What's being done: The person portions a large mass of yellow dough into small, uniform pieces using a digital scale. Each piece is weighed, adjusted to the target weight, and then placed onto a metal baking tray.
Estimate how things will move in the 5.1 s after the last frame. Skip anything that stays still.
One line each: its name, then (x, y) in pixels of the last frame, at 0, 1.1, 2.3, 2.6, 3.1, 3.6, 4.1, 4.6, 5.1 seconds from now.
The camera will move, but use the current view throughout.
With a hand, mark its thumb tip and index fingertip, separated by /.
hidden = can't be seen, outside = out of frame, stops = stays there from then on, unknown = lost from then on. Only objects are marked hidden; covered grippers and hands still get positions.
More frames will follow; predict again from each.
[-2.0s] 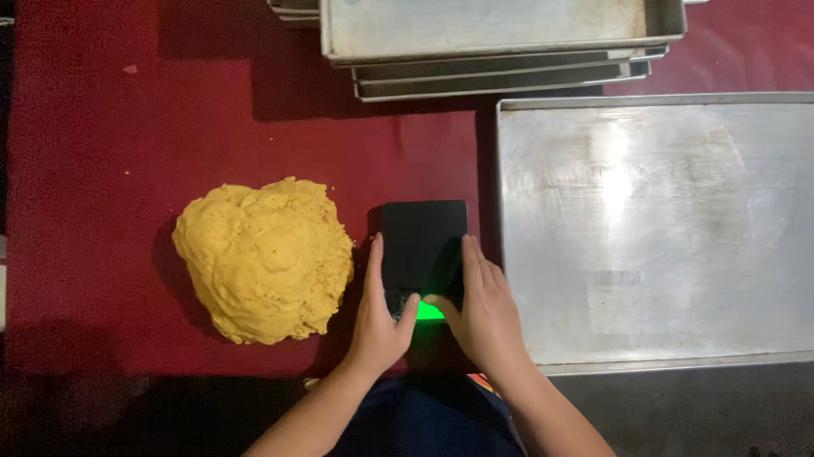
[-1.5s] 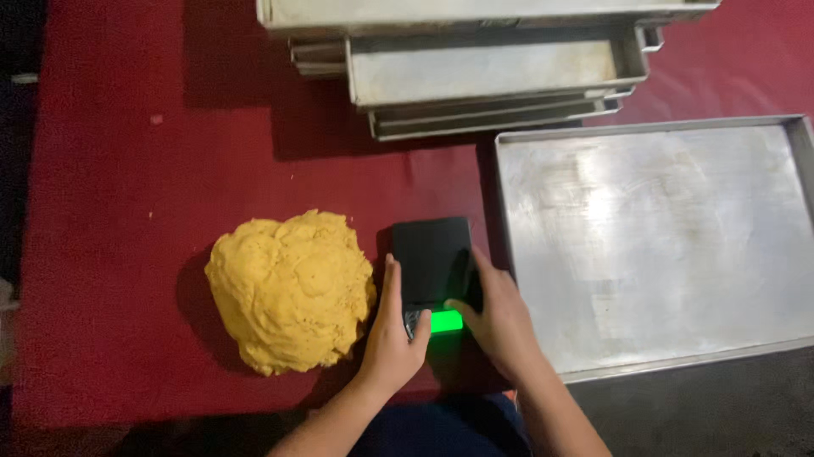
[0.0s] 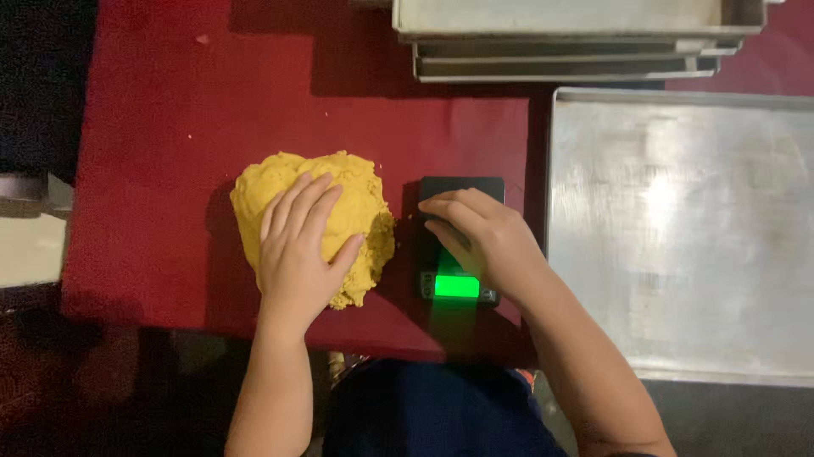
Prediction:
small yellow dough piece: hidden hidden (418, 204) (461, 225) stops
right hand: (427, 224)/(420, 215) (397, 231)/(395, 209) (416, 221)/(422, 196) (465, 234)/(463, 219) (522, 221)/(518, 207) (505, 220)/(500, 211) (389, 227)/(390, 219) (381, 231)/(377, 223) (392, 226)/(389, 219)

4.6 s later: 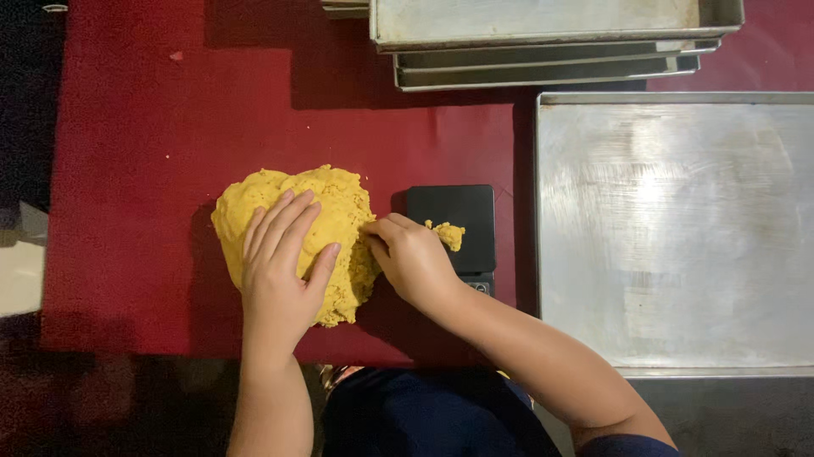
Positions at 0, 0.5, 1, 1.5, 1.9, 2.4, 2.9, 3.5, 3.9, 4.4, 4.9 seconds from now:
right hand: (370, 239)/(365, 231) (381, 234)/(377, 226) (458, 241)/(445, 238) (469, 235)/(472, 226) (466, 224)/(463, 219) (374, 240)/(370, 235) (453, 239)/(439, 234) (502, 225)/(477, 216) (460, 255)/(430, 242) (456, 226)/(448, 218) (460, 224)/(452, 216)

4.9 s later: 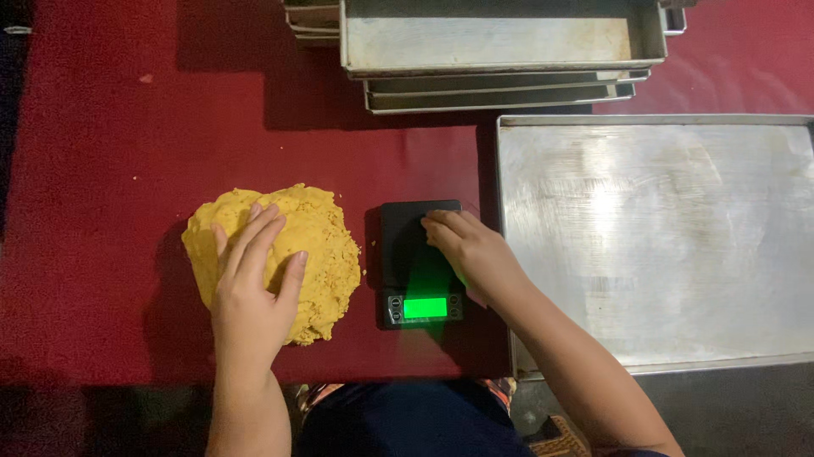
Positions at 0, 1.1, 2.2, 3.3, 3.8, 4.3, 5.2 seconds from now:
left hand: (306, 252)/(285, 220) (306, 249)/(289, 217) (281, 244)/(292, 210) (278, 252)/(292, 221) stops
right hand: (431, 235)/(424, 228) (522, 149)/(517, 121) (325, 255)/(312, 234) (416, 247)/(412, 245) (440, 234)/(440, 229) (430, 242)/(431, 233) (423, 232)/(420, 231)

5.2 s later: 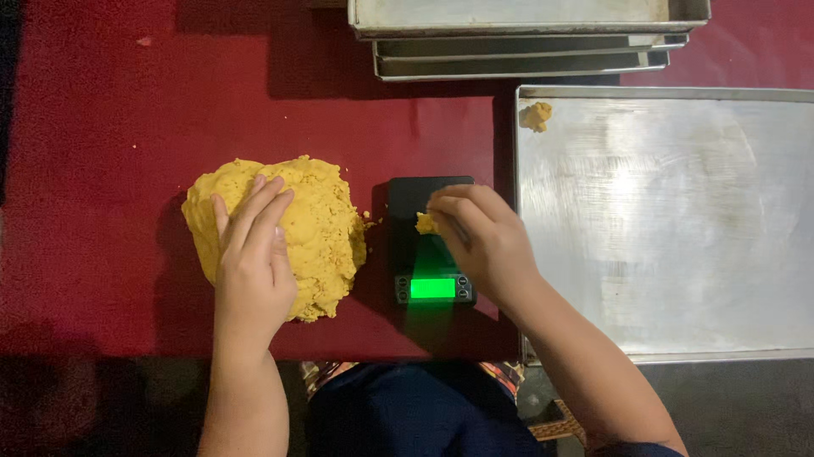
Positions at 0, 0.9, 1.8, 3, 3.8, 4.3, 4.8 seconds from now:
small yellow dough piece: (427, 223) hidden (533, 174) stops
left hand: (278, 226)/(291, 196) (276, 226)/(292, 197) (278, 227)/(292, 199) (272, 234)/(292, 196) (278, 230)/(294, 194) (305, 271)/(268, 211) (311, 275)/(285, 213)
right hand: (433, 209)/(430, 208) (358, 230)/(349, 221) (462, 214)/(457, 204) (540, 171)/(541, 158) (503, 180)/(495, 170) (304, 265)/(287, 241) (301, 255)/(291, 247)

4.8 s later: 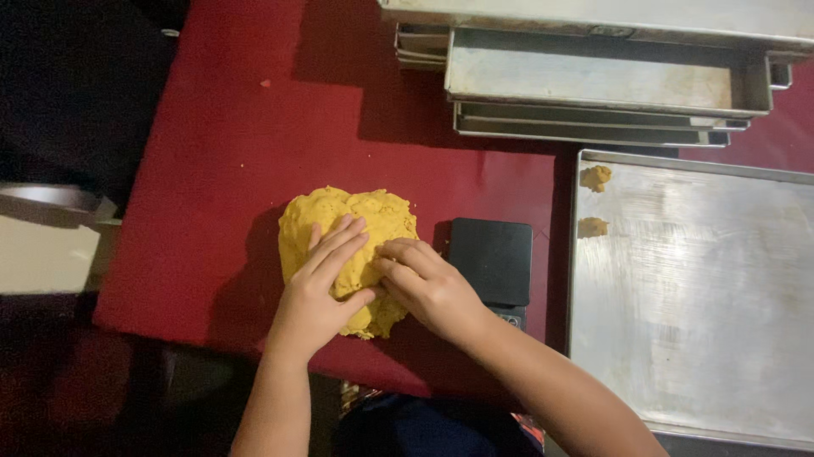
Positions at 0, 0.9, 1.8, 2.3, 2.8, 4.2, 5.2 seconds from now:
small yellow dough piece: hidden (480, 252) (487, 266) (491, 263) (507, 262) (500, 258) (500, 258)
tiny yellow dough scrap: hidden hidden hidden hidden (456, 260) (380, 268) (486, 281)
left hand: (378, 293)/(369, 235) (388, 293)/(368, 237) (485, 295)/(478, 260) (475, 272)/(473, 255) (461, 264)/(461, 252) (388, 267)/(381, 257) (486, 287)/(497, 270)
right hand: (378, 273)/(372, 264) (479, 264)/(477, 241) (482, 275)/(491, 253) (480, 277)/(492, 249) (494, 269)/(498, 251) (542, 264)/(539, 252) (538, 262)/(544, 248)

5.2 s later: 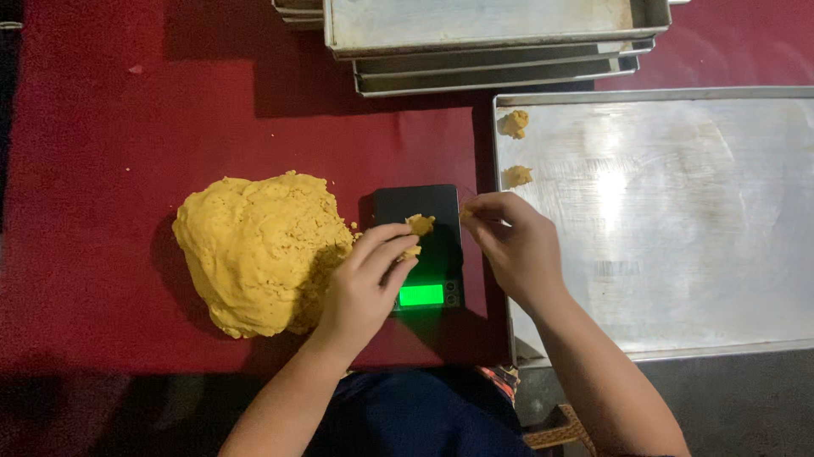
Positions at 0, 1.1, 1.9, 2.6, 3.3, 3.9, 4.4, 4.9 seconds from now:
tiny yellow dough scrap: (411, 251) (397, 259) (369, 251) (388, 250) (384, 251) (380, 251) (363, 257) (235, 251)
left hand: (413, 257)/(420, 238) (402, 262)/(401, 245) (366, 256)/(367, 240) (392, 255)/(393, 230) (402, 257)/(417, 232) (383, 257)/(379, 243) (363, 261)/(362, 249) (240, 252)/(220, 246)
right hand: (464, 221)/(468, 206) (458, 233)/(453, 222) (476, 200)/(462, 193) (430, 225)/(424, 219) (453, 205)/(451, 193) (458, 221)/(455, 205) (438, 227)/(438, 213) (327, 266)/(302, 251)

